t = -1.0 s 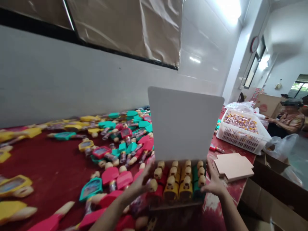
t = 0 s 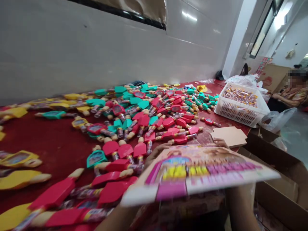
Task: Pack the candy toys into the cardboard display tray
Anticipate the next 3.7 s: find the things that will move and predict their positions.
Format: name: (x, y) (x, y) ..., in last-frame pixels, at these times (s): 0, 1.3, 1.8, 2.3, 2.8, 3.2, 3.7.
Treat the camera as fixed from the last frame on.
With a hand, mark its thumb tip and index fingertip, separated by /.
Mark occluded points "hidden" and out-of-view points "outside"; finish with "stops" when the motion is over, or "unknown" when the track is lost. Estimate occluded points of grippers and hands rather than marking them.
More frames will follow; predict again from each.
printed cardboard display box: (195, 180) (191, 177) (190, 176) stops
left hand: (162, 155)/(169, 148) (168, 169)/(168, 158) (174, 199)/(169, 168) (172, 199)/(169, 171) (171, 198)/(167, 169) (171, 199)/(166, 171) (173, 199)/(164, 167)

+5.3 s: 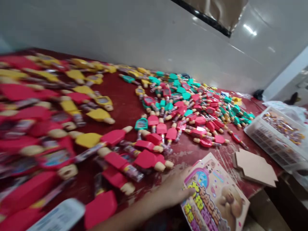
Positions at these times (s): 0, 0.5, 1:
printed cardboard display box: (214, 199) (213, 181) (221, 171)
left hand: (194, 192)/(195, 169) (184, 176)/(184, 165) (206, 161)/(208, 150)

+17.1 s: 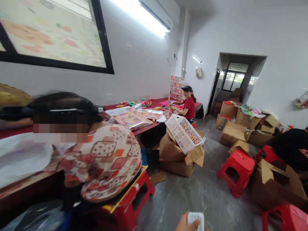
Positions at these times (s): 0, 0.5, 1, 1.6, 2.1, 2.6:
white power bank: hidden (201, 152) (190, 123) (199, 119) (201, 121) (202, 121)
black cable: hidden hidden (207, 130) (208, 113) (210, 113) (210, 115)

